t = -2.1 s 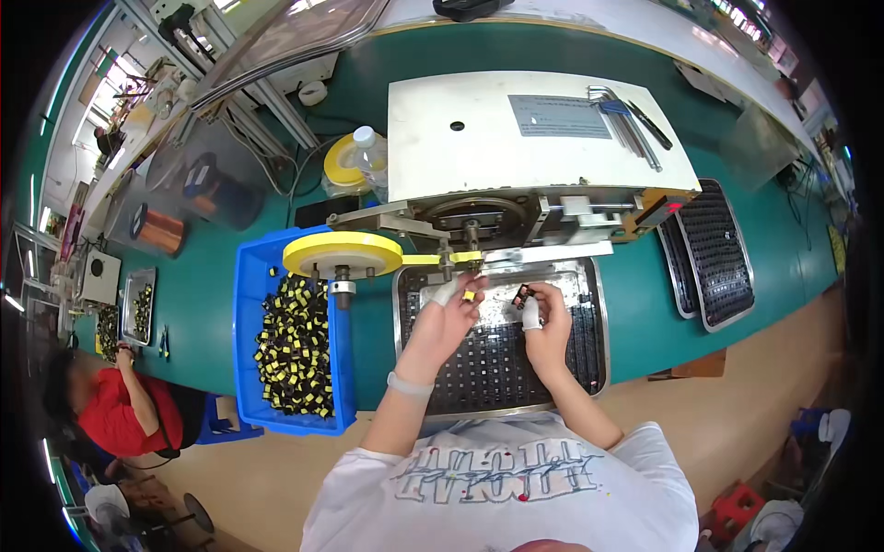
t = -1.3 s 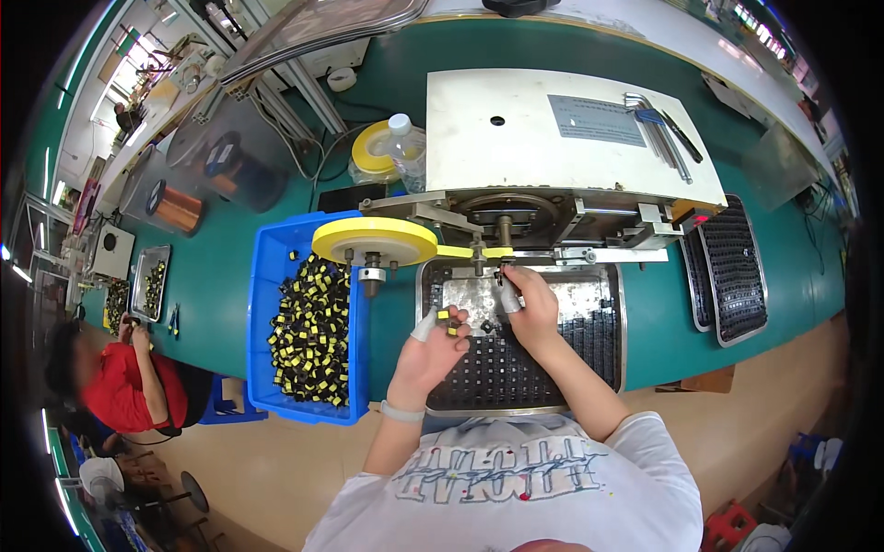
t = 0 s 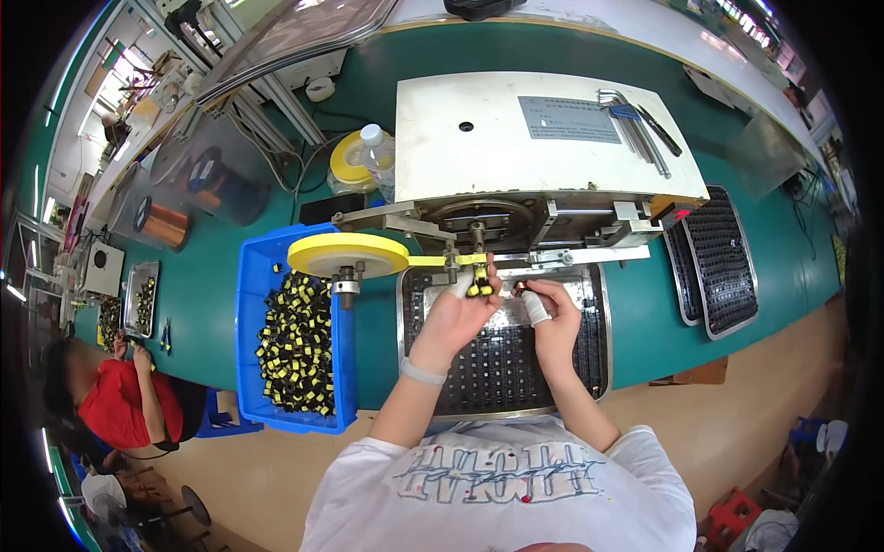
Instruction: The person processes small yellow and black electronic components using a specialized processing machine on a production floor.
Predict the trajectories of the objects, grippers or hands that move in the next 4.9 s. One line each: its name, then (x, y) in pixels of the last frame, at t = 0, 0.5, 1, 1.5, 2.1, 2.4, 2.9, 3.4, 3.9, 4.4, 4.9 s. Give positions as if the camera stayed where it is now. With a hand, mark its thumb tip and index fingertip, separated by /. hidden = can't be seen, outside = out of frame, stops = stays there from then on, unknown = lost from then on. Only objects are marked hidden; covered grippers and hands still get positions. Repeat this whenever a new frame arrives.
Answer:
bunch of yellow-taped black components: (479, 287) (434, 336) (412, 354) (404, 356) (449, 296) (470, 296) (444, 321) (424, 331) (433, 326) (473, 288) (445, 329)
small black coil component: (521, 287) (480, 275) (483, 264) (483, 264) (483, 264) hidden hidden hidden hidden hidden hidden
small black coil component: hidden hidden hidden hidden (486, 289) (512, 289) (488, 285) (481, 278) (498, 262) (481, 263) hidden
small black coil component: hidden hidden hidden hidden hidden hidden hidden hidden (481, 304) (510, 303) (490, 277)
left hand: (466, 268)/(488, 259) (423, 320)/(439, 313) (406, 327)/(413, 329) (396, 331)/(402, 330) (436, 274)/(457, 265) (469, 272)/(489, 261) (443, 301)/(463, 286) (421, 317)/(436, 298) (424, 316)/(435, 298) (462, 265)/(484, 257) (427, 304)/(445, 312)
right hand: (527, 299)/(528, 285) (488, 288)/(487, 276) (442, 298)/(452, 272) (433, 301)/(436, 279) (485, 299)/(486, 285) (514, 305)/(517, 286) (488, 298)/(494, 281) (481, 290)/(488, 275) (490, 296)/(490, 281) (524, 296)/(508, 300) (493, 291)/(494, 278)

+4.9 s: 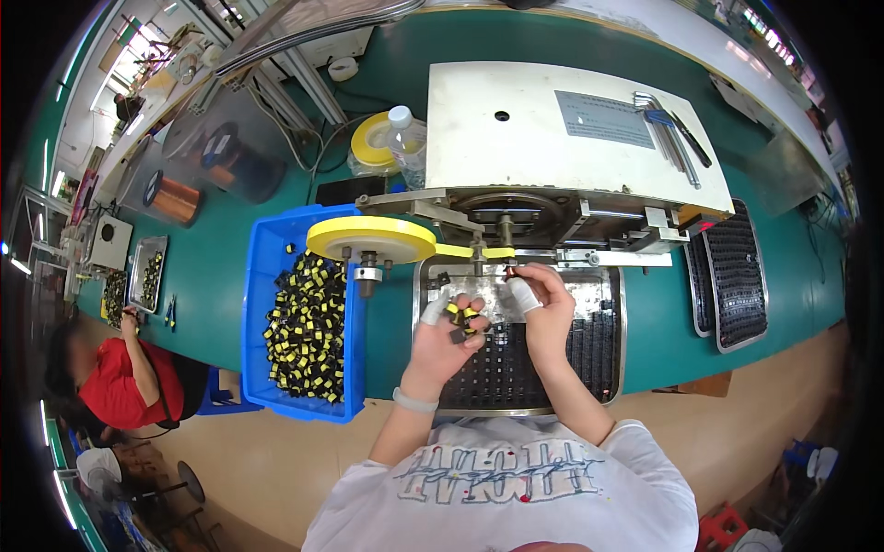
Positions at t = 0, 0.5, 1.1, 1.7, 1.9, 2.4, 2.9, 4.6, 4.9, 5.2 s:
bunch of yellow-taped black components: (461, 322) (410, 330) (414, 325) (500, 307) (469, 324) (449, 326) (459, 311) hidden hidden hidden
small black coil component: (510, 272) (511, 261) (510, 253) hidden hidden hidden hidden hidden hidden hidden
small black coil component: hidden hidden (437, 287) (540, 280) (510, 267) (509, 256) (512, 253) hidden hidden hidden
left hand: (445, 295)/(463, 304) (390, 307)/(404, 315) (394, 301)/(413, 298) (494, 281)/(513, 280) (459, 304)/(483, 298) (430, 302)/(450, 302) (443, 286)/(465, 277) (253, 342)/(250, 323) (277, 337)/(278, 316) (320, 333)/(323, 310)
right hand: (513, 286)/(515, 273) (492, 278)/(504, 260) (449, 298)/(437, 280) (545, 296)/(547, 276) (521, 289)/(517, 270) (513, 281)/(509, 262) (509, 306)/(512, 291) (429, 326)/(434, 298) (432, 326)/(431, 304) (460, 308)/(453, 283)

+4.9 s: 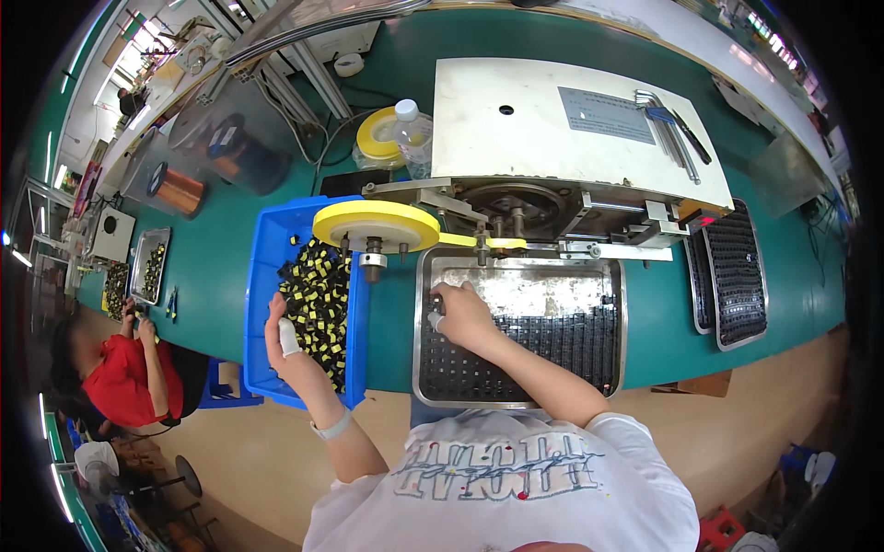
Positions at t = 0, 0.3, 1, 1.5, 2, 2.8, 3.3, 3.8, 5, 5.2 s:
bunch of yellow-taped black components: hidden hidden (509, 271) (448, 311) (452, 315) (507, 271) (469, 311) (455, 317) (469, 310) (442, 311)
small black coil component: hidden hidden (530, 274) (512, 251) (512, 246) hidden hidden hidden hidden hidden
small black coil component: hidden hidden hidden hidden (507, 286) (555, 279) (516, 259) (518, 249) hidden hidden
left hand: (282, 323)/(283, 302) (325, 319)/(329, 296) (491, 270)/(504, 266) (435, 307)/(446, 302) (438, 311)/(448, 306) (495, 248)/(514, 249) (461, 301)/(475, 297) (444, 308)/(455, 302) (454, 294)/(473, 295) (428, 302)/(446, 299)
right hand: (436, 318)/(436, 296) (464, 300)/(458, 275) (527, 290)/(527, 267) (511, 274)/(510, 258) (517, 292)/(522, 254) (556, 294)/(561, 280) (522, 273)/(523, 261) (516, 266)/(521, 255) (524, 275)/(524, 265) (516, 269)/(519, 259)

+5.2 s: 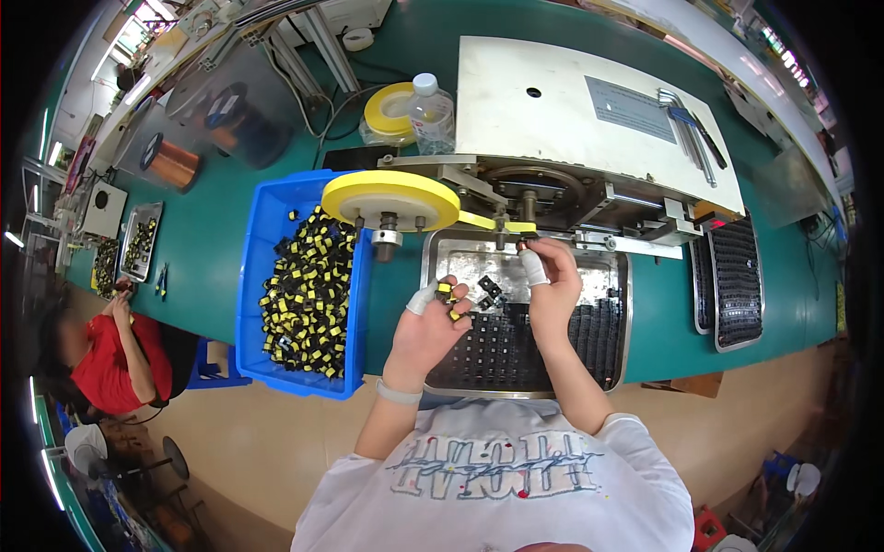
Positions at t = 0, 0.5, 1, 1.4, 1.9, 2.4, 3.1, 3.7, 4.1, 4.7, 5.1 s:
bunch of yellow-taped black components: (447, 297) (445, 301) (449, 289) (505, 259) (491, 290) (476, 293) (502, 269) (491, 292) (432, 297) (431, 295) (459, 280)
small black coil component: hidden hidden hidden (543, 265) (534, 257) (525, 239) (522, 236) hidden hidden hidden hidden
small black coil component: hidden hidden hidden hidden hidden hidden (542, 275) (539, 260) (526, 239) stops
left hand: (434, 286)/(452, 284) (429, 290)/(446, 287) (434, 278)/(451, 273) (490, 239)/(515, 235) (478, 267)/(498, 273) (459, 272)/(479, 276) (487, 243)/(512, 241) (481, 270)/(501, 269) (418, 283)/(435, 273) (414, 281)/(432, 273) (444, 255)/(464, 255)
right hand: (526, 256)/(530, 246) (493, 281)/(508, 261) (485, 295)/(482, 270) (535, 277)/(541, 261) (538, 271)/(540, 258) (520, 252)/(524, 244) (537, 290)/(542, 267) (539, 275)/(546, 259) (522, 255)/(529, 244) (479, 304)/(473, 297) (508, 282)/(507, 275)

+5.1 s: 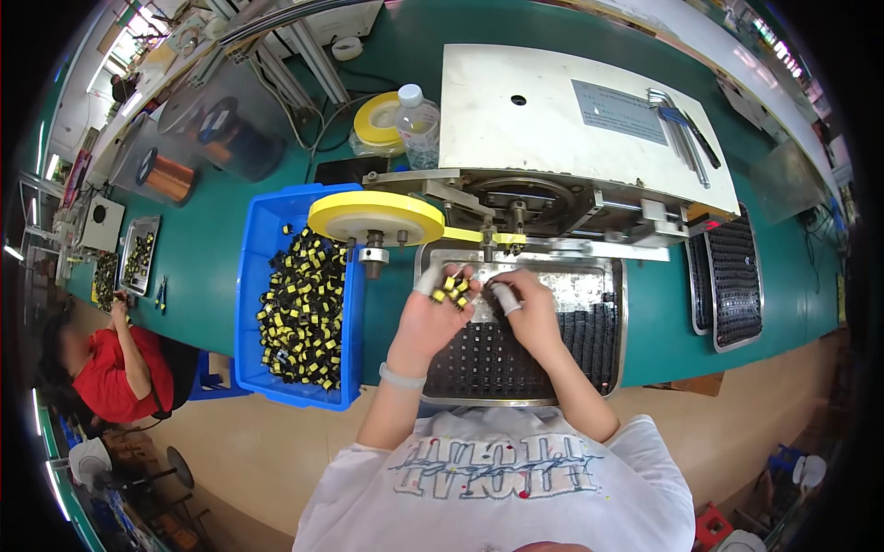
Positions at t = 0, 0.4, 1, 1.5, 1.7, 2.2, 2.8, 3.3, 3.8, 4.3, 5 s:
bunch of yellow-taped black components: (452, 290) (509, 270) (460, 309) (466, 305) (480, 292) (507, 283) (458, 310) (451, 293) (503, 271) (467, 309) (452, 315)
small black coil component: (490, 290) (559, 272) (515, 252) (526, 245) (526, 245) hidden hidden hidden hidden hidden hidden
small black coil component: hidden hidden hidden (520, 271) (528, 271) (542, 269) (515, 247) (525, 243) hidden hidden hidden
left hand: (436, 266)/(456, 265) (500, 248)/(521, 251) (443, 281)/(455, 290) (453, 278)/(475, 267) (469, 265)/(492, 256) (497, 259)/(512, 261) (442, 288)/(450, 289) (439, 269)/(456, 257) (495, 244)/(518, 238) (456, 284)/(471, 282) (444, 291)/(451, 285)
right hand: (501, 290)/(500, 283) (558, 283)/(561, 271) (518, 260)/(522, 253) (529, 274)/(526, 264) (537, 282)/(537, 269) (547, 282)/(551, 267) (512, 263)/(517, 250) (507, 315)/(497, 299) (511, 303)/(511, 290) (524, 281)/(523, 261) (514, 298)/(508, 283)

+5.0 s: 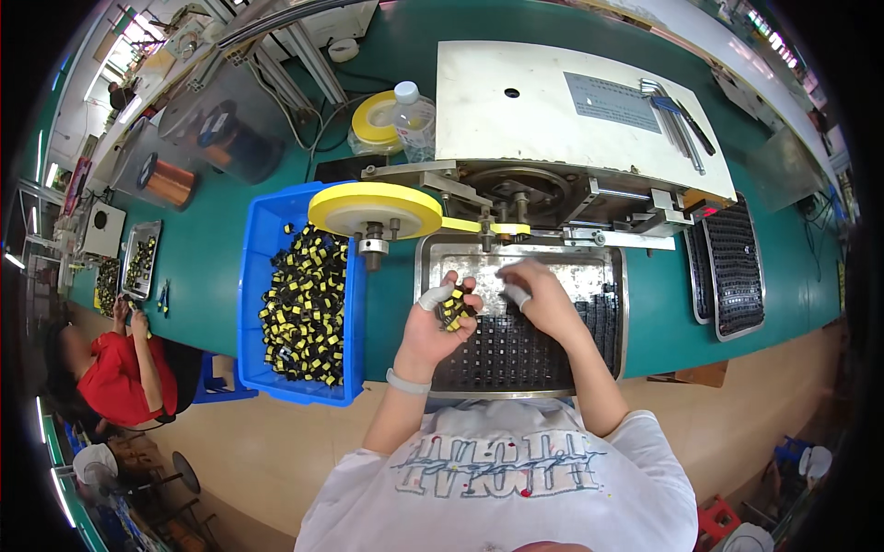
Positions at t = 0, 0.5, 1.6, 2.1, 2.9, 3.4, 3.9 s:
bunch of yellow-taped black components: (453, 308) (492, 267) (352, 307) hidden hidden hidden hidden
small yellow-taped component: hidden hidden (515, 237) (517, 232) (505, 273) (458, 296) (448, 304)
left hand: (444, 284)/(451, 278) (484, 240)/(501, 238) (321, 285)/(339, 281) (317, 285)/(312, 268) (490, 270)/(507, 264) (442, 299)/(456, 291) (432, 305)/(443, 299)
right hand: (514, 290)/(508, 276) (524, 297)/(520, 290) (513, 252)/(523, 235) (535, 306)/(527, 295) (526, 306)/(521, 298) (521, 257)/(523, 249) (512, 256)/(518, 246)

